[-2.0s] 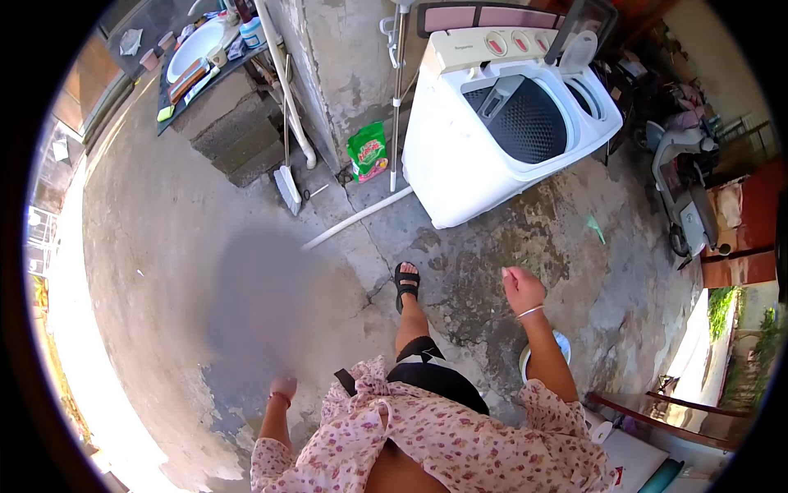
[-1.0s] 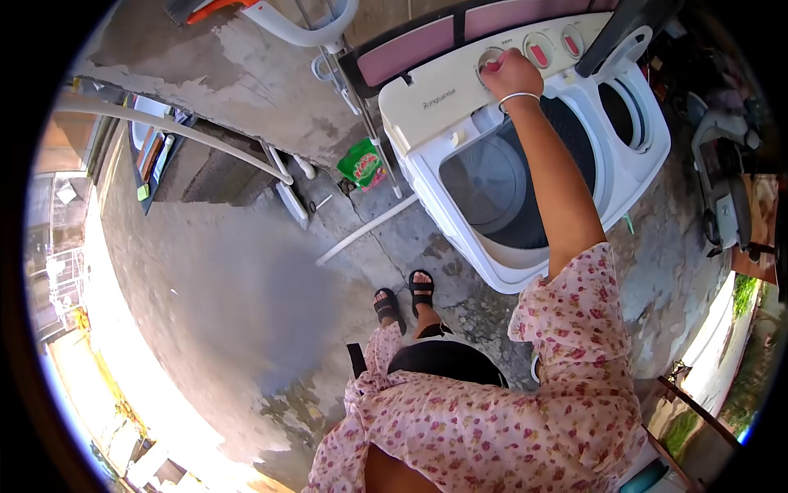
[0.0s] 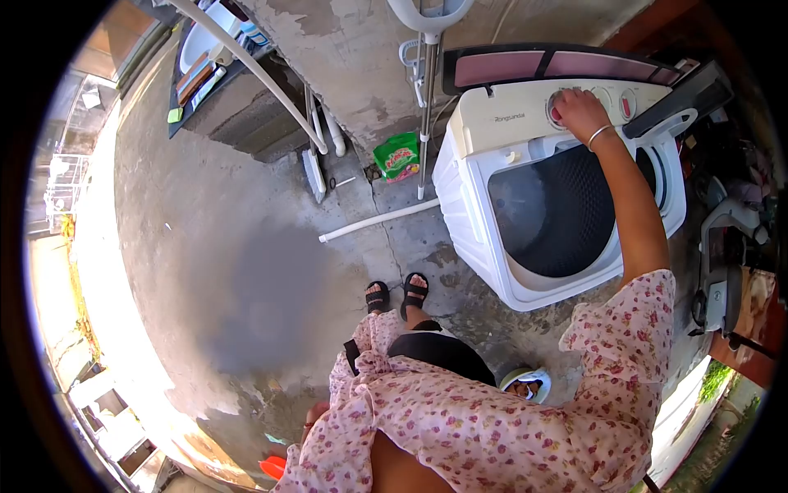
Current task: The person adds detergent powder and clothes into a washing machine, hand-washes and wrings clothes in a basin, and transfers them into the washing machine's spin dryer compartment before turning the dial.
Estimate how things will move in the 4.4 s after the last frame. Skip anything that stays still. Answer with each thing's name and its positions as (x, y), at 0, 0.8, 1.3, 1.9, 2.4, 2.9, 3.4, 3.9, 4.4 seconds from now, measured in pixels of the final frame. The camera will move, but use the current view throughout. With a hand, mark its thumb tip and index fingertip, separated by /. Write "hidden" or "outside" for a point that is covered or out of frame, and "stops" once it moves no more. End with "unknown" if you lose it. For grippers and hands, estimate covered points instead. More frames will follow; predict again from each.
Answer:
green detergent bag: (398, 158) (398, 158) (398, 158) (389, 183) (379, 213) (402, 313) (594, 286) (624, 243) (592, 214)
left hand: (329, 405)/(332, 406) (296, 308)/(301, 305) (346, 197)/(349, 197) (382, 156)/(376, 144) (371, 192)/(368, 191) (363, 335)/(359, 336) (635, 470)/(628, 465) (584, 218)/(575, 208) (559, 201)/(547, 198)
right hand: (564, 117)/(561, 104) (587, 102)/(580, 116) (505, 276)/(522, 267) (499, 274)/(518, 277) (501, 280)/(521, 281) (517, 318)/(538, 308) (569, 374)/(562, 348) (660, 328)/(679, 332) (659, 271)/(680, 257)

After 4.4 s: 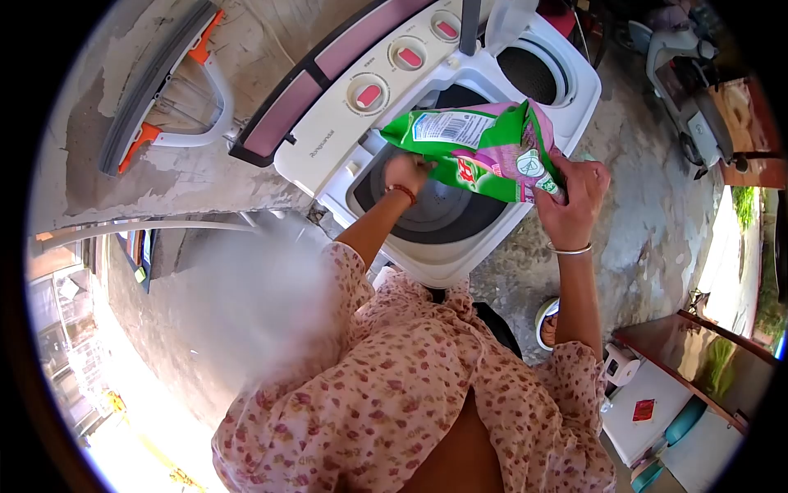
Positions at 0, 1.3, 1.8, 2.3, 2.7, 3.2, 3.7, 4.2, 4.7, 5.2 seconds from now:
green detergent bag: (480, 150) (541, 175) (582, 191) (552, 216) (309, 183) (331, 244) (329, 204) stops
left hand: (434, 164)/(423, 167) (453, 151)/(447, 149) (569, 105)/(566, 99) (563, 320)/(572, 326) (261, 305)/(248, 303) (306, 254)/(305, 256) (306, 209)/(303, 210) (404, 243)/(402, 243) (462, 283)/(457, 279) (525, 281)/(521, 280)
right hand: (543, 186)/(555, 158) (588, 239)/(613, 238) (556, 271)/(558, 265) (517, 282)/(517, 272) (526, 302)/(524, 301) (515, 355)/(513, 358) (482, 377)/(481, 379) (445, 413)/(440, 412) (482, 422)/(478, 422) (516, 413)/(513, 413)

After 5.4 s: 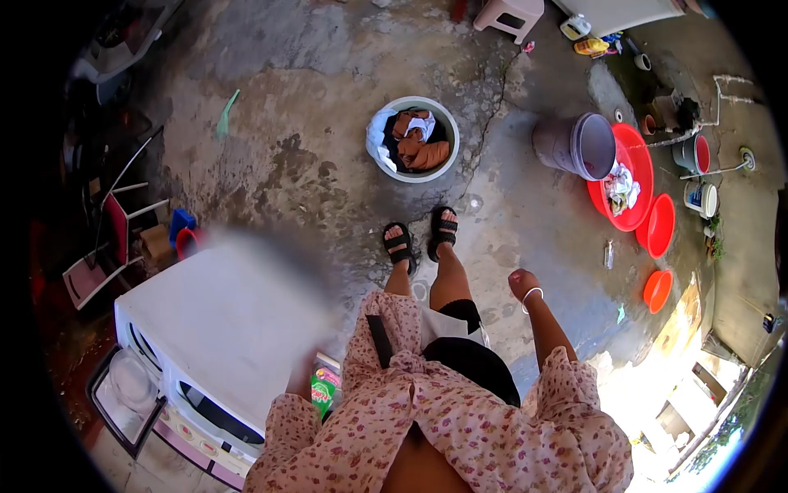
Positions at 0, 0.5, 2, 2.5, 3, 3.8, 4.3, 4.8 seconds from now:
grey-green plastic basin: (414, 139) (414, 139) (438, 215) (377, 260) (331, 327) (225, 385) (226, 386) (365, 367)
pile of brown, black and blue clothes: (411, 141) (411, 141) (433, 213) (380, 255) (338, 310) (233, 366) (242, 378) (242, 378)
left hand: (311, 332)/(315, 328) (353, 405)/(357, 407) (328, 289)/(319, 268) (320, 409)/(298, 406) (302, 452)/(280, 443) (245, 461)/(246, 458) (244, 471)/(240, 457) (249, 447)/(232, 442)
right hand: (510, 277)/(512, 278) (442, 178)/(450, 175) (489, 293)/(491, 283) (435, 395)/(438, 384) outside outside outside outside

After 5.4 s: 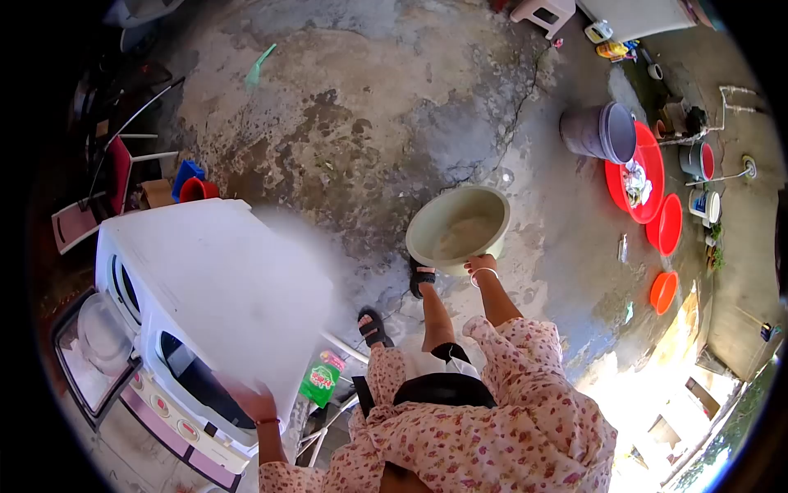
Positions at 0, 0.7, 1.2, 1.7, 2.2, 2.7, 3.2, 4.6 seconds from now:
grey-green plastic basin: (458, 229) (436, 191) (435, 172) stops
left hand: (254, 382)/(220, 373) (255, 375)/(222, 368) (262, 383)/(223, 375) (255, 380)/(219, 367) (397, 243)/(389, 232) (536, 220)/(530, 212) (651, 166)/(648, 162) (637, 159)/(629, 159)
right hand: (470, 257)/(469, 262) (456, 218)/(451, 221) (462, 260)/(462, 261) (531, 370)/(526, 369) (588, 375)/(575, 373) (669, 365)/(667, 347) (613, 368)/(606, 365) (673, 231)/(671, 233)

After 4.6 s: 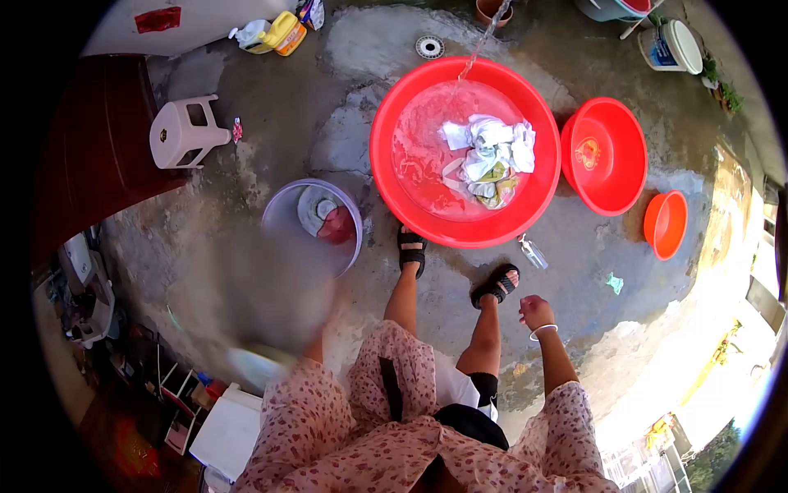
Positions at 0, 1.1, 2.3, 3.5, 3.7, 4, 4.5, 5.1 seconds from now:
purple plastic bucket: (313, 227) (306, 134) (418, 73) hidden hidden hidden hidden (429, 65)
large red basin: (465, 150) (472, 166) (472, 194) (456, 207) stops
white and pale green garment: (483, 160) (483, 160) (483, 160) (481, 193) (459, 209) (443, 219) (442, 186) (424, 203)
olive-yellow patterned cloth: (495, 187) (495, 187) (495, 187) (484, 222) (482, 249) (489, 225) stops
left hand: (329, 277)/(328, 279) (314, 170)/(310, 163) (411, 94)/(413, 95) (459, 201)/(466, 192) (434, 218)/(439, 210) (440, 225)/(439, 207) (429, 188)/(427, 175) (424, 182)/(426, 183)
right hand: (523, 300)/(523, 303) (494, 248)/(495, 240) (489, 303)/(493, 293) (488, 224)/(495, 211) (488, 248)/(492, 237) (461, 213)/(461, 197) (472, 194)/(471, 183) (454, 188)/(458, 181)

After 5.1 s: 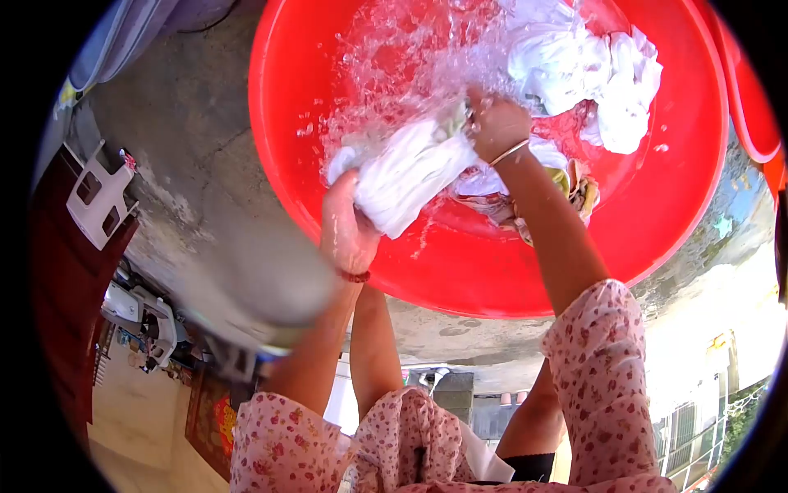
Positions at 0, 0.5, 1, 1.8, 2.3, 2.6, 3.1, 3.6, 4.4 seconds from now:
white and pale green garment: (406, 166) (430, 151) (484, 305) (522, 404) (720, 161) hidden hidden hidden hidden
white garment with grey print: (548, 64) (548, 64) (548, 64) (548, 64) (548, 64) (548, 64) (459, 115) (408, 211) (391, 96)
left hand: (350, 159)/(374, 142) (408, 145)/(428, 147) (438, 365)/(487, 338) outside (429, 454)/(412, 379) (385, 275)/(389, 253) (359, 237)/(377, 229) (363, 232)/(384, 200) (334, 169)/(357, 161)
right hand: (463, 121)/(471, 99) (471, 215)/(459, 203) (561, 434)/(549, 307) outside unknown

